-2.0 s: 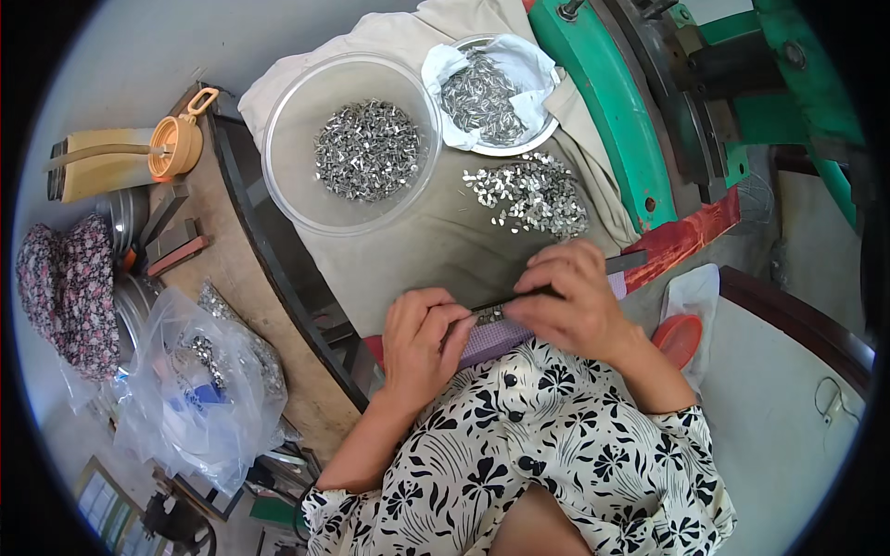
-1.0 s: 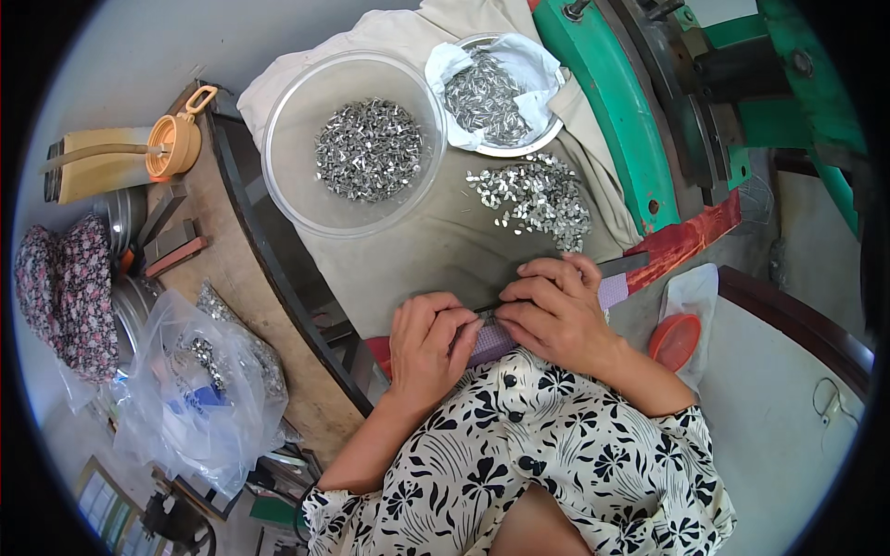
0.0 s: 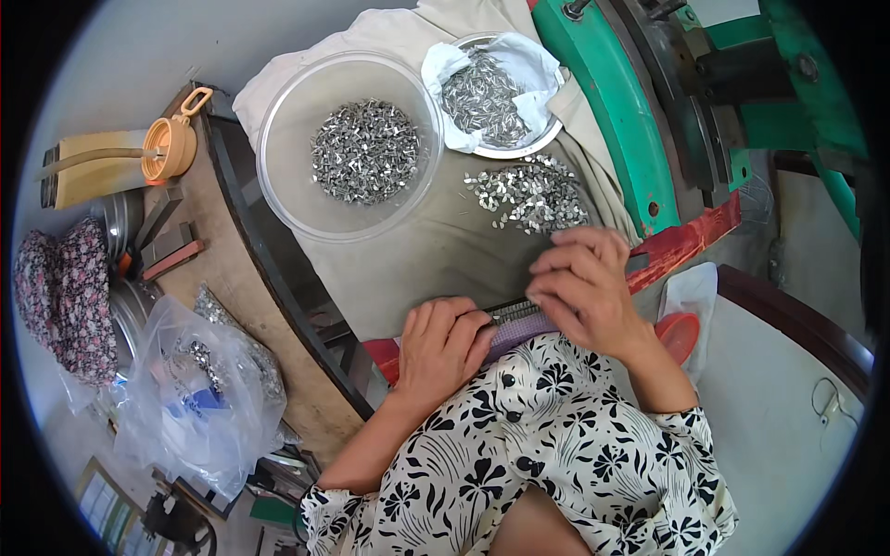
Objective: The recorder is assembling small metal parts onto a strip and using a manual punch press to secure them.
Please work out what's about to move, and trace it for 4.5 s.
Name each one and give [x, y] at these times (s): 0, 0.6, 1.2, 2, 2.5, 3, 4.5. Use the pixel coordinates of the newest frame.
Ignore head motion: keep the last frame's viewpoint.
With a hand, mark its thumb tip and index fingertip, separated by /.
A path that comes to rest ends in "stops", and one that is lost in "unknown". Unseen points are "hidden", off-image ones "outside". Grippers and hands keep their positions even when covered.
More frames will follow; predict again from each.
left hand: [486, 334]/[481, 320] [480, 338]/[474, 320] [473, 341]/[470, 329] [452, 294]/[447, 286] [450, 303]/[456, 287] [452, 292]/[447, 283] [478, 332]/[475, 322]
right hand: [535, 300]/[538, 289] [513, 326]/[510, 317] [526, 239]/[518, 212] [514, 236]/[515, 228] [530, 314]/[530, 311] [525, 296]/[519, 286] [532, 324]/[533, 312]

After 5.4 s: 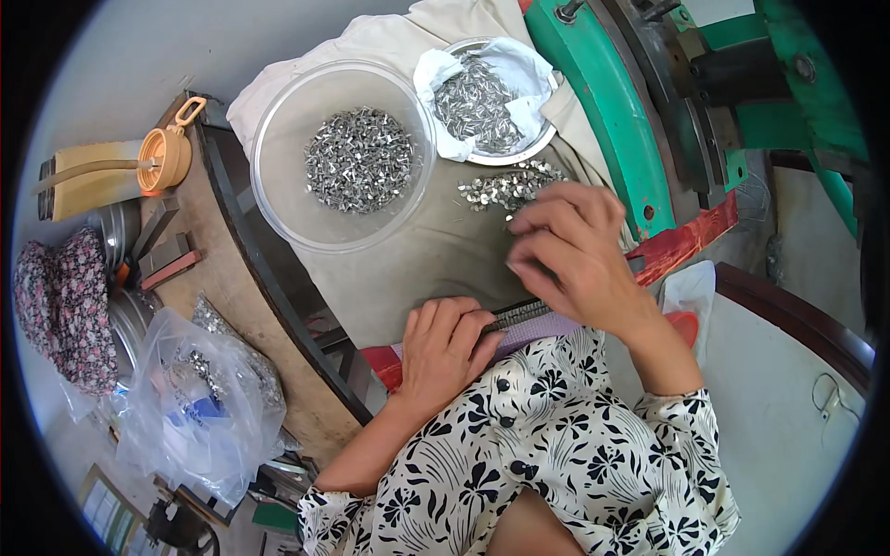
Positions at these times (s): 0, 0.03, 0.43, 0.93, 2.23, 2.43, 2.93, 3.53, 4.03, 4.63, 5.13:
left hand: [496, 337]/[486, 321] [498, 337]/[486, 320] [506, 334]/[502, 311] [495, 336]/[494, 315] [505, 331]/[501, 314] stops
right hand: [521, 264]/[525, 255] [532, 276]/[537, 267] [547, 300]/[549, 289] [519, 244]/[519, 233] [510, 233]/[512, 223] [515, 241]/[515, 232] [542, 312]/[545, 303] [542, 250]/[535, 236] [522, 248]/[529, 239] [521, 262]/[526, 251] [540, 323]/[541, 313]

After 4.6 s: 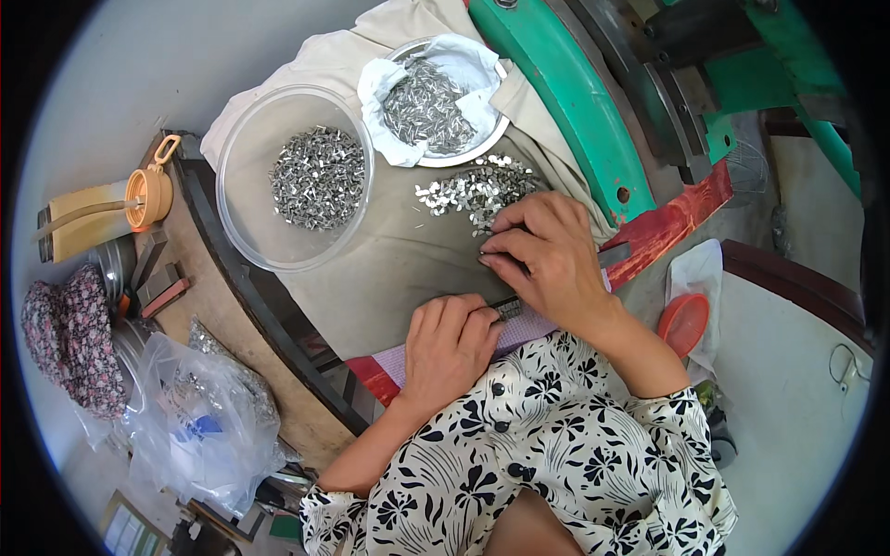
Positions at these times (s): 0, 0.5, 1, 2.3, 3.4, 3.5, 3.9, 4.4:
dark slotted metal strip: [505, 310] [499, 310] [478, 320] [499, 312] [498, 311] [493, 314] [473, 322] [463, 297]
left hand: [492, 332]/[487, 316] [487, 329]/[483, 319] [448, 286]/[443, 274] [490, 328]/[484, 319] [488, 329]/[485, 316] [489, 335]/[482, 316] [444, 351]/[434, 327] [431, 324]/[419, 302]
right hand: [494, 262]/[496, 251] [521, 323]/[520, 313] [496, 249]/[497, 238] [522, 314]/[522, 307] [534, 325]/[519, 316] [534, 326]/[516, 318] [526, 330]/[504, 320] [517, 291]/[511, 279]

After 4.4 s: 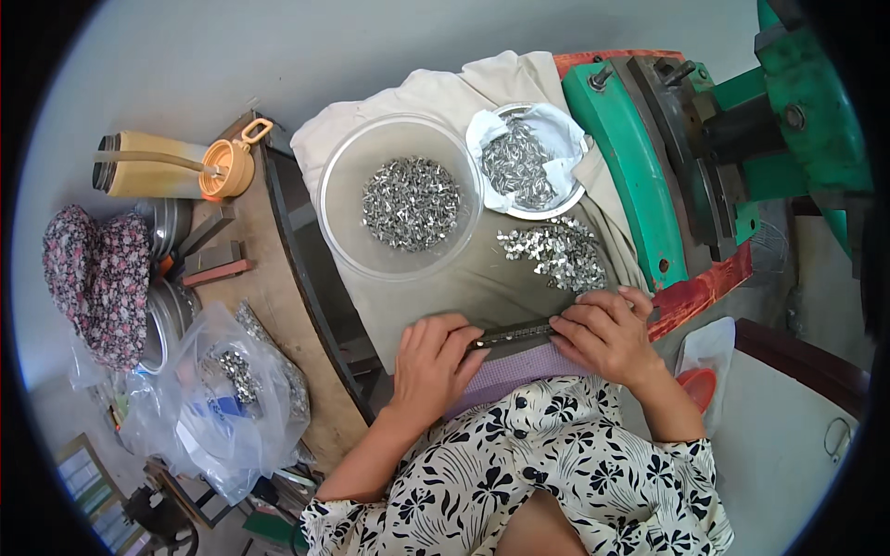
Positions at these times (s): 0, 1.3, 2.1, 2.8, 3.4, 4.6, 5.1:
pinch of thin metal pins: hidden hidden [489, 162] [487, 174] [487, 176] [538, 150] [537, 152]
left hand: [478, 354]/[474, 332] [473, 351]/[470, 328] [469, 363]/[468, 347] [474, 349]/[470, 327] [493, 324]/[497, 307] [529, 158]/[523, 156] [533, 161]/[532, 157]
right hand: [560, 336]/[559, 324] [502, 168]/[499, 159] [498, 173]/[495, 162] [505, 183]/[501, 166] [502, 180]/[498, 173] [543, 146]/[525, 154] [541, 154]/[524, 149]

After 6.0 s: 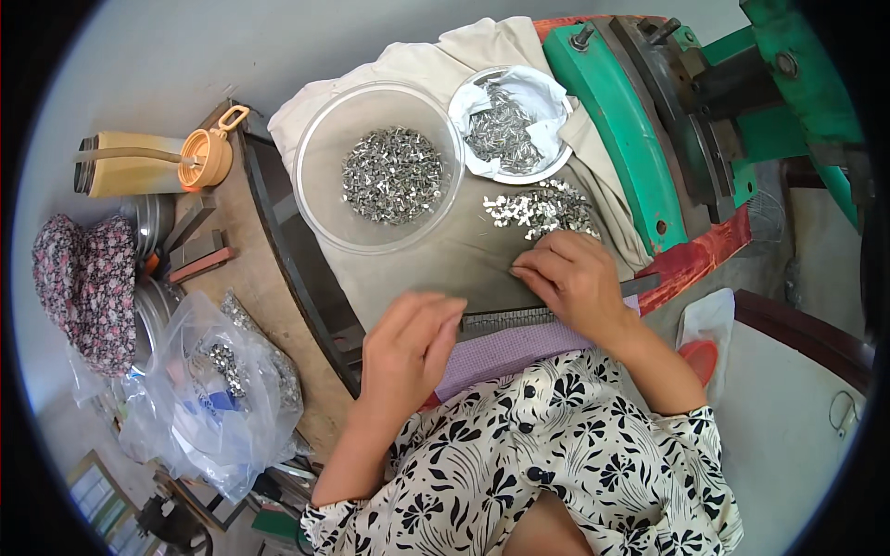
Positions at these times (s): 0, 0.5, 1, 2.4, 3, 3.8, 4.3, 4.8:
dark slotted metal strip: [506, 320] [501, 321] [502, 320] [485, 322] [482, 328] [492, 322] [497, 318] hidden
pinch of thin metal pins: [513, 267] [501, 285] [511, 281] [466, 312] [458, 319] [469, 315] [488, 311] [498, 310]
left hand: [450, 318]/[455, 299] [453, 340]/[461, 324] [456, 342]/[463, 326] [466, 340]/[459, 318] stops
right hand: [523, 271]/[527, 262] [511, 291]/[515, 284] [520, 286]/[526, 279] [473, 316]/[478, 303] [471, 320]/[474, 306] [480, 321]/[488, 306] [499, 316]/[503, 303] [505, 318]/[511, 302]

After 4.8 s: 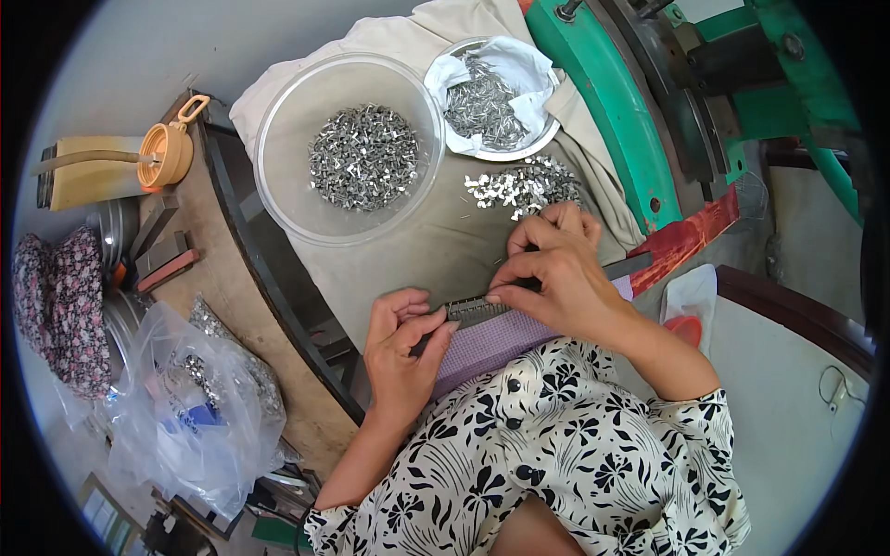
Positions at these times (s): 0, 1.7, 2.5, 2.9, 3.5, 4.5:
dark slotted metal strip: hidden hidden [468, 311] [493, 302] stops
pinch of thin metal pins: [485, 297] [521, 286] [450, 307] [519, 266] [526, 286] [525, 284]
right hand: [492, 305]/[499, 288] [533, 292]/[537, 283] [463, 308]/[467, 294] [526, 279]/[527, 264] [539, 296]/[540, 284] [538, 287]/[538, 275]

